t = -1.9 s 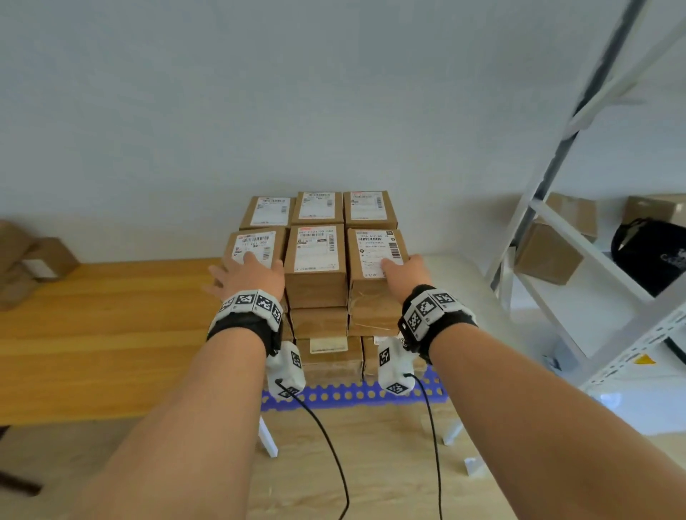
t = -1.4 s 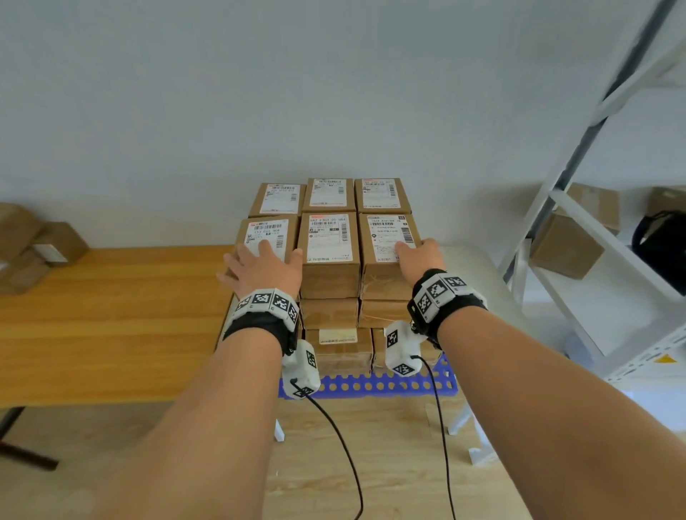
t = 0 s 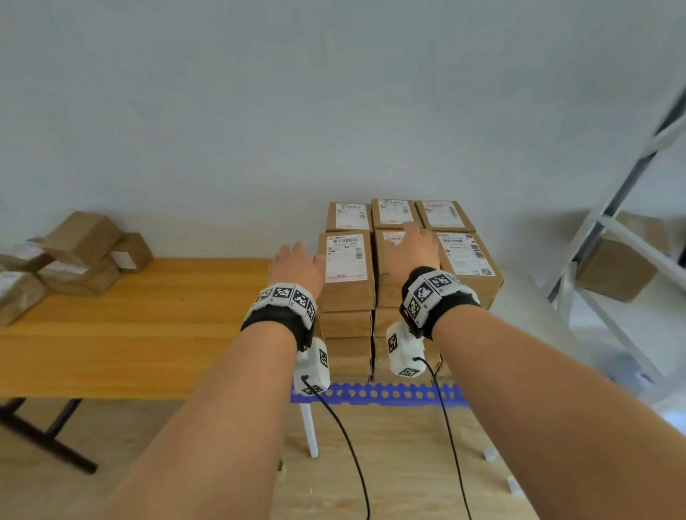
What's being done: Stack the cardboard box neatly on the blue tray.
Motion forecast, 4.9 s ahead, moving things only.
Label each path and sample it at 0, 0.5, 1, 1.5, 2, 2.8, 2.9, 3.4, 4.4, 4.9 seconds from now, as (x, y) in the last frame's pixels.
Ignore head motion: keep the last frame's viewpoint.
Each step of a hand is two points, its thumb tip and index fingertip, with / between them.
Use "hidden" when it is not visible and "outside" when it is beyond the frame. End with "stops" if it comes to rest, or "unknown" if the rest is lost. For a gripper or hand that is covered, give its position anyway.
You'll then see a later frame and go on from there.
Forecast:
cardboard box with red-marked white label: (81, 238) (81, 238) (81, 238) (81, 238) (81, 238) (81, 238) (81, 238) (81, 238) (98, 231) (145, 249)
left hand: (316, 256)/(302, 252) (354, 292)/(336, 261) (347, 282)/(334, 251) (330, 280)/(330, 251) (201, 269)/(192, 250) outside outside (0, 271)/(6, 262) (58, 229)/(55, 230) (107, 232)/(108, 233)
right hand: (390, 239)/(406, 225) (404, 262)/(409, 258) (404, 264)/(410, 255) (394, 255)/(401, 238) (268, 260)/(277, 242) (75, 284)/(86, 267) (68, 274)/(81, 261) (56, 253)/(71, 249) (86, 240)/(99, 235) (126, 255)/(147, 239)

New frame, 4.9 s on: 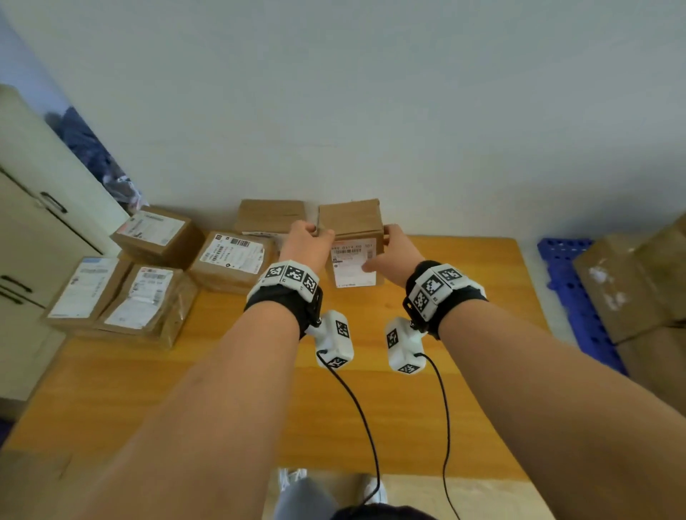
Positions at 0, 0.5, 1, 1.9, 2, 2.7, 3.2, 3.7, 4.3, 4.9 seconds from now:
cardboard box with red-marked white label: (352, 240) (370, 308) (375, 321) outside outside outside outside outside outside outside
left hand: (329, 227)/(315, 222) (352, 292)/(354, 289) (360, 334)/(354, 344) (667, 264)/(625, 256) outside outside outside outside outside outside
right hand: (365, 266)/(377, 234) (387, 284)/(387, 287) (390, 327)/(394, 333) outside outside outside outside outside outside outside

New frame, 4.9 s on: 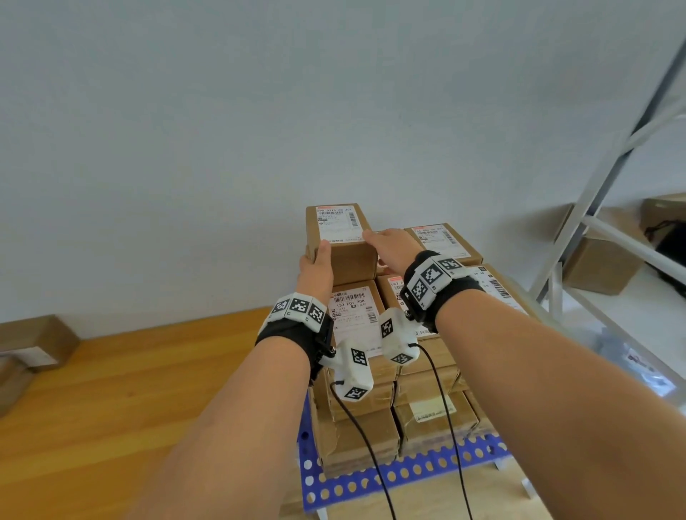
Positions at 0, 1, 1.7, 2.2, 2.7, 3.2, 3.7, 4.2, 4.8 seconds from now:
taped cardboard box with barcode label: (11, 383) (11, 383) (11, 383) (11, 383) (11, 383) (36, 389) (88, 399) (114, 408) (120, 419)
left hand: (323, 239)/(315, 254) (97, 314)/(79, 285) outside outside outside outside (12, 391)/outside (42, 400)/(59, 388) (42, 410)/(34, 431)
right hand: (366, 230)/(371, 247) (165, 275)/(185, 248) outside outside outside/(7, 375) outside/(17, 384) (58, 377)/(94, 379) (77, 381)/(121, 356) (88, 392)/(108, 410)

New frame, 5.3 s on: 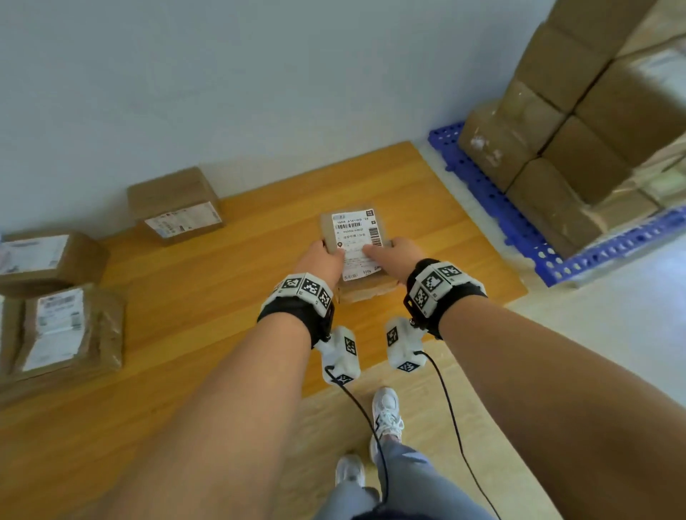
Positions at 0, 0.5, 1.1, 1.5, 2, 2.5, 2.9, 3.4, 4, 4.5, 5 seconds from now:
taped cardboard box with barcode label: (358, 249) (604, 164) outside outside outside outside outside outside stops
left hand: (341, 247)/(335, 247) (577, 159)/(545, 148) outside outside outside outside outside outside outside (594, 7)/(551, 2) (345, 302)/(310, 298)
right hand: (363, 246)/(375, 255) (605, 169)/(609, 178) outside outside outside outside outside outside outside outside (429, 197)/(398, 158)

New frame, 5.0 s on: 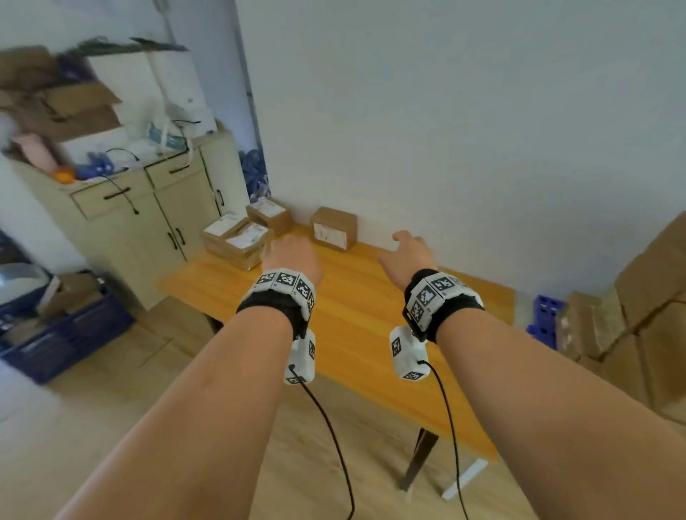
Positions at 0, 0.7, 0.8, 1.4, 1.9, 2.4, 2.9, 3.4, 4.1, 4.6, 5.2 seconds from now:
worn cardboard box with creased label: (249, 243) (249, 243) (249, 243) (249, 243) (254, 240) (273, 251) (335, 249) (463, 246) outside outside outside
left hand: (309, 257)/(304, 252) (220, 257)/(215, 249) (217, 256)/(213, 249) (219, 240)/(220, 236) (225, 242)/(230, 241) (256, 248)/(257, 248) (317, 246)/(320, 244) (430, 248)/(436, 240) outside outside outside
right hand: (385, 254)/(395, 236) (269, 241)/(275, 236) (264, 240)/(270, 235) (248, 240)/(261, 242) (250, 244)/(258, 250) (271, 253)/(277, 261) (327, 253)/(338, 265) (454, 261)/(487, 281) outside outside outside

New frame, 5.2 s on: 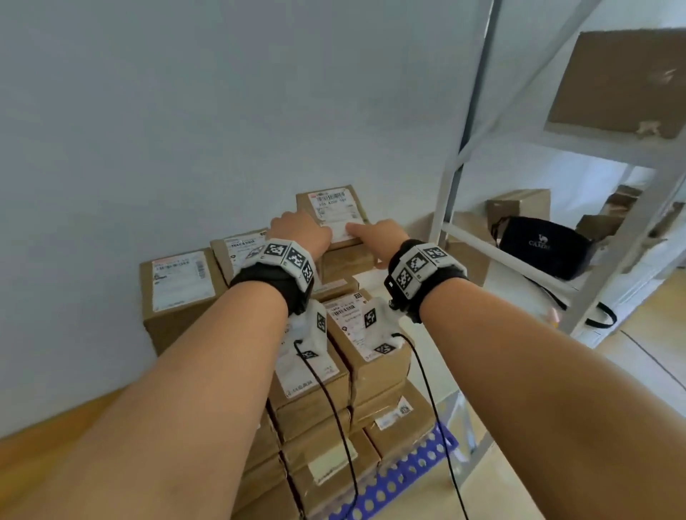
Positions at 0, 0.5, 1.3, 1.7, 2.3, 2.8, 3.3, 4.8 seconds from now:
worn cardboard box with creased label: (336, 224) (318, 246) (319, 249) (315, 251) (315, 251) hidden hidden hidden
left hand: (319, 232)/(308, 237) (297, 235)/(281, 246) (294, 242)/(278, 258) (269, 234)/(261, 242) outside unknown
right hand: (345, 226)/(359, 239) (326, 241)/(339, 251) (325, 243)/(329, 253) (327, 227)/(332, 213) (62, 332)/(83, 302) outside outside outside

